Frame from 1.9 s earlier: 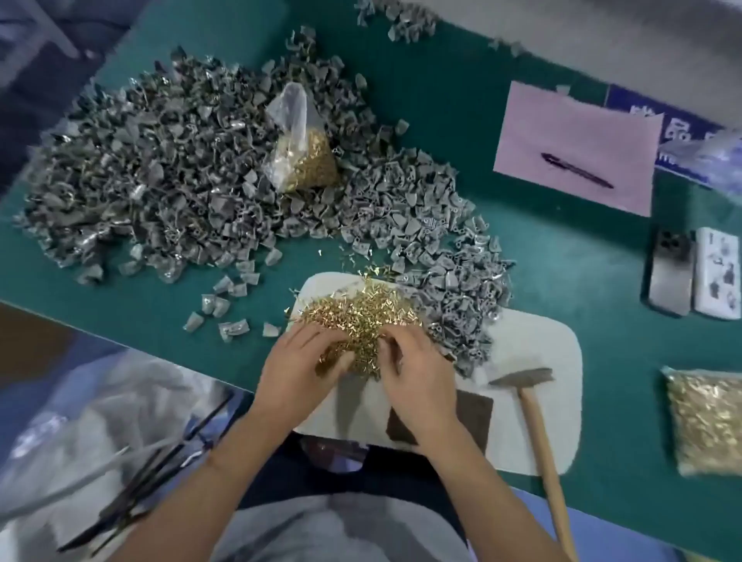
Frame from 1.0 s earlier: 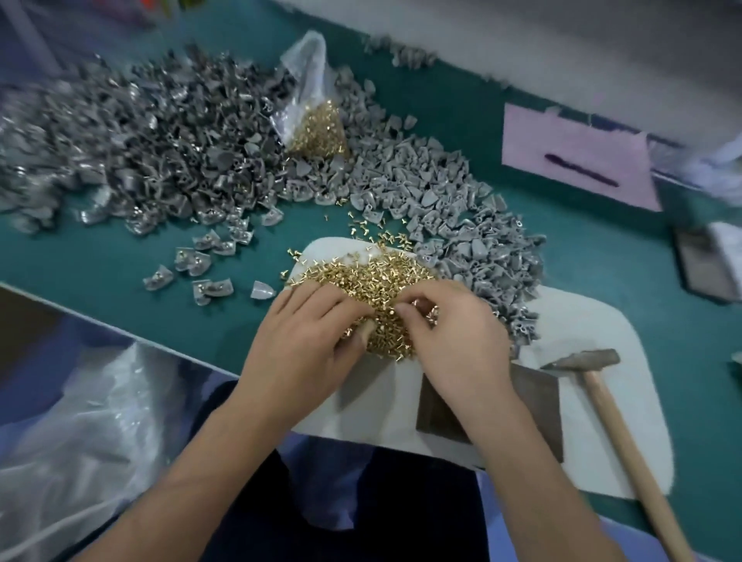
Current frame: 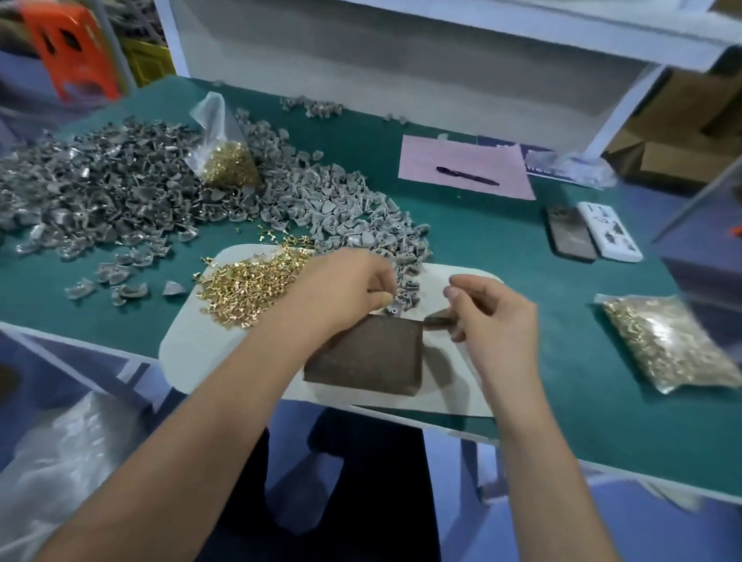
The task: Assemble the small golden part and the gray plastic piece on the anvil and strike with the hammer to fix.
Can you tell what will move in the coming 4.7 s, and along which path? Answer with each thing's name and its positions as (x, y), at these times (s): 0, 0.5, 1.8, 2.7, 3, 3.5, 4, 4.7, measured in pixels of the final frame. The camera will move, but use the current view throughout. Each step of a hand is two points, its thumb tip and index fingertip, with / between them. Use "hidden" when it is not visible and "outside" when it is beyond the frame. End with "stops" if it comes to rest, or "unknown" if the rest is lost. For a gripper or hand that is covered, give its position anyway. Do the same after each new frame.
hammer with wooden handle: (441, 321) (441, 321) (441, 321) (441, 321) (441, 321) (493, 326) (429, 351) (423, 339)
left hand: (394, 294)/(393, 287) (402, 300)/(400, 294) (360, 343)/(362, 333) (354, 343)/(357, 337) (358, 345)/(358, 339) (358, 344)/(357, 340) (361, 340)/(358, 335) (361, 344)/(360, 333)
right hand: (452, 292)/(449, 284) (457, 307)/(456, 305) (365, 347)/(359, 347) (364, 338)/(361, 342) (374, 338)/(375, 331) (498, 334)/(490, 343) (438, 353)/(420, 358) (426, 346)/(417, 327)

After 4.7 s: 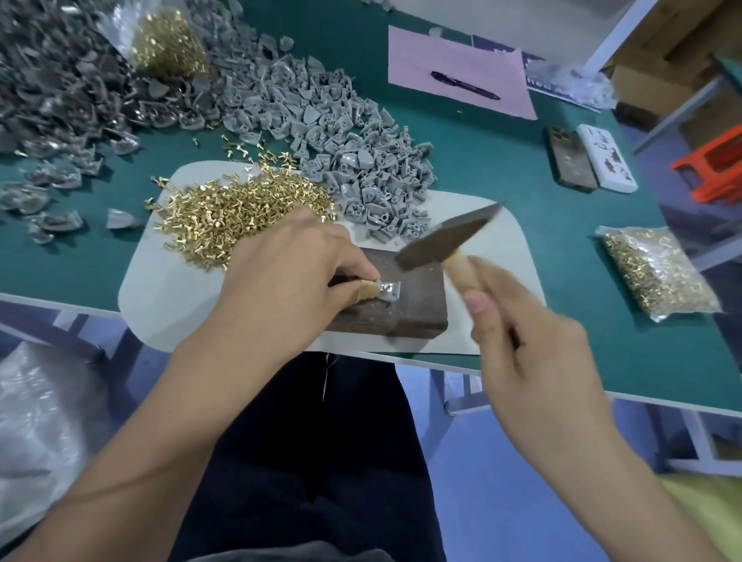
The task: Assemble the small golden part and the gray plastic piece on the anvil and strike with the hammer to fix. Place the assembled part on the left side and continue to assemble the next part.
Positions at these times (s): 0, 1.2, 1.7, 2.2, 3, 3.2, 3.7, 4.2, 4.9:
hammer with wooden handle: (466, 280) hidden (490, 284) stops
small gray plastic piece: (388, 291) (324, 245) (57, 194) (66, 195) hidden hidden hidden hidden hidden
small gray plastic piece: hidden hidden hidden hidden hidden hidden hidden (375, 211) (361, 269)
left hand: (384, 287)/(381, 274) (308, 244)/(311, 237) (39, 197)/(38, 186) (51, 194)/(48, 183) (206, 224)/(206, 233) (234, 214)/(241, 219) (371, 217)/(368, 202) (376, 218)/(371, 206) (388, 273)/(363, 259)
right hand: (478, 290)/(457, 267) (374, 241)/(366, 218) (76, 185)/(74, 189) (82, 184)/(80, 190) (249, 220)/(247, 218) (267, 200)/(266, 208) (455, 225)/(450, 203) (447, 239)/(447, 225) (422, 260)/(423, 272)

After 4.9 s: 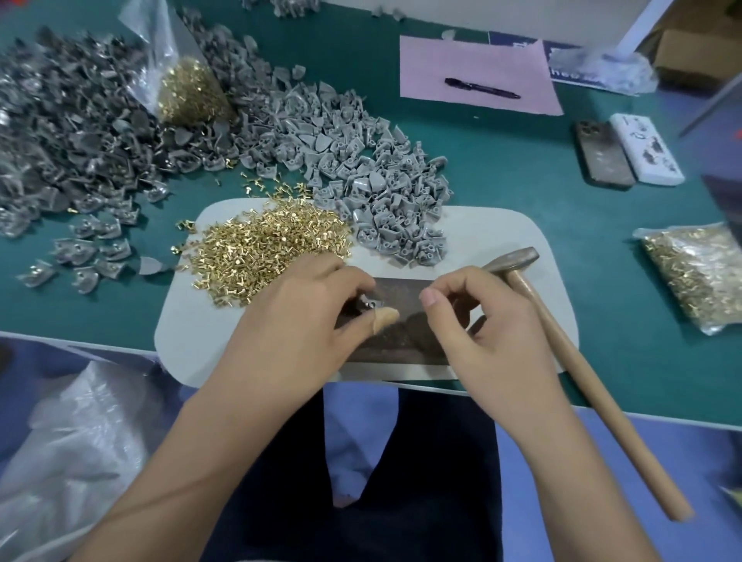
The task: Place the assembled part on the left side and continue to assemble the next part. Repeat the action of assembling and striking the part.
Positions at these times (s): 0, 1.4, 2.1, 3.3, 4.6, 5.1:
hammer with wooden handle: (561, 344) (561, 344) (531, 308) (483, 292) (470, 279) (470, 279)
small gray plastic piece: (369, 304) (375, 310) (405, 308) (400, 300) (235, 278) (140, 277)
small golden rivet: hidden (377, 306) (405, 308) (400, 297) hidden hidden
left hand: (394, 310)/(372, 292) (370, 309)/(377, 301) (389, 313)/(390, 307) (388, 299)/(386, 286) (228, 288)/(229, 277) (143, 296)/(125, 280)
right hand: (429, 293)/(431, 305) (389, 311)/(386, 321) (515, 311)/(542, 299) (488, 293)/(474, 265) (247, 279)/(238, 271) (149, 269)/(144, 272)

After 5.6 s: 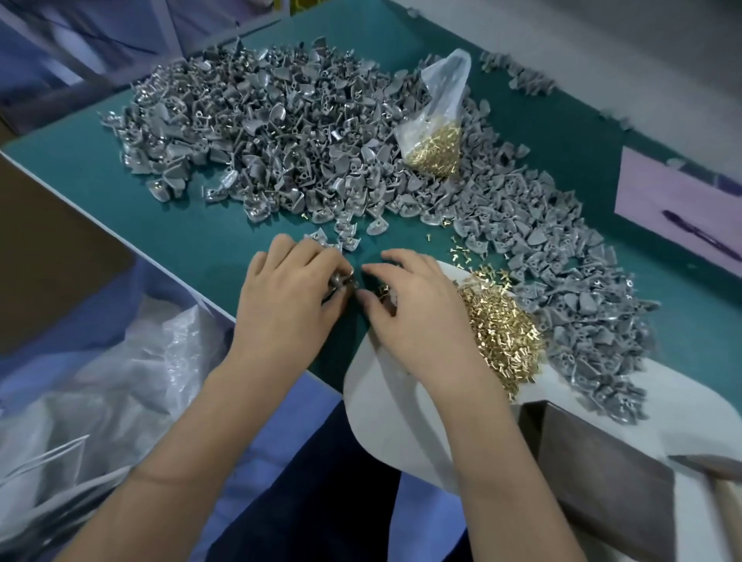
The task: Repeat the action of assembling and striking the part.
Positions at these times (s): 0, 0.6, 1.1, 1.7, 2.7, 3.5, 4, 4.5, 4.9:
left hand: (342, 288)/(339, 273) (365, 330)/(374, 316) (381, 310)/(370, 271) (411, 284)/(410, 287) (525, 297)/(511, 277) (489, 335)/(499, 320) (555, 299)/(568, 279) (541, 309)/(549, 282) (537, 303)/(545, 293)
right hand: (365, 288)/(365, 266) (392, 310)/(380, 295) (437, 299)/(433, 296) (507, 303)/(497, 295) (547, 298)/(531, 301) (525, 354)/(502, 345) (512, 353)/(519, 345) (535, 347)/(541, 343) (545, 345)/(547, 342)

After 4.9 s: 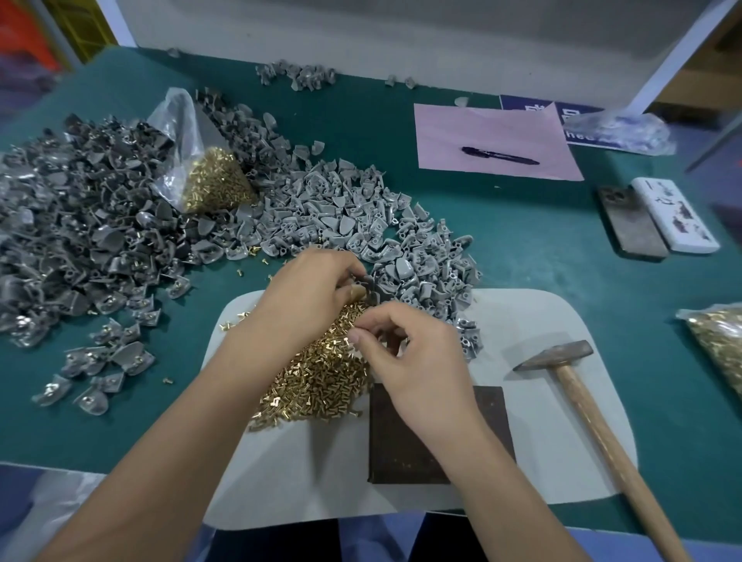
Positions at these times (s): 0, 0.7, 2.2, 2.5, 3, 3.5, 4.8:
hammer with wooden handle: (596, 425) (596, 425) (596, 425) (596, 425) (596, 425) (596, 425) (579, 483)
small gray plastic piece: (365, 284) (447, 408) (441, 434) (444, 435) (444, 433) (443, 431) (468, 429)
small golden rivet: (350, 336) hidden (439, 428) (443, 429) (443, 426) (443, 424) hidden
left hand: (360, 288)/(364, 275) (446, 404)/(449, 385) (432, 431)/(442, 416) (433, 429)/(448, 424) (426, 435)/(445, 428) (429, 431)/(441, 416) (455, 426)/(455, 411)
right hand: (355, 333)/(353, 330) (511, 350)/(490, 361) (451, 429)/(445, 431) (457, 435)/(453, 439) (449, 428)/(449, 432) (451, 425)/(446, 428) (567, 461)/(537, 425)

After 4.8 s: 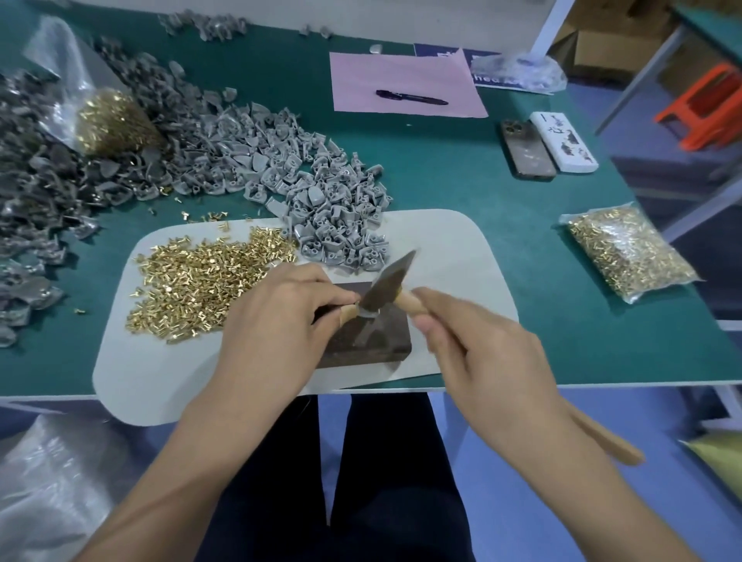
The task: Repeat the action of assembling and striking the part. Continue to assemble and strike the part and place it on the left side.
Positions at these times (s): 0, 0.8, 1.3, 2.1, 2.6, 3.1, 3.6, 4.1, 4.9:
hammer with wooden handle: (446, 327) (505, 312) (470, 298) stops
small gray plastic piece: (366, 311) (367, 307) (220, 311) (26, 309) hidden hidden hidden hidden hidden
left hand: (354, 310)/(355, 298) (356, 307)/(356, 297) (216, 323)/(219, 311) (20, 323)/(12, 323) (51, 304)/(55, 285) (80, 305)/(79, 289) (219, 248)/(227, 236) (309, 245)/(312, 224) (319, 250)/(318, 243)
right hand: (430, 306)/(415, 290) (480, 302)/(472, 255) (228, 308)/(223, 301) (74, 260)/(88, 263) (110, 230)/(104, 225) (130, 258)/(127, 265) (254, 259)/(240, 254) (379, 255)/(370, 244) (372, 269)/(365, 259)

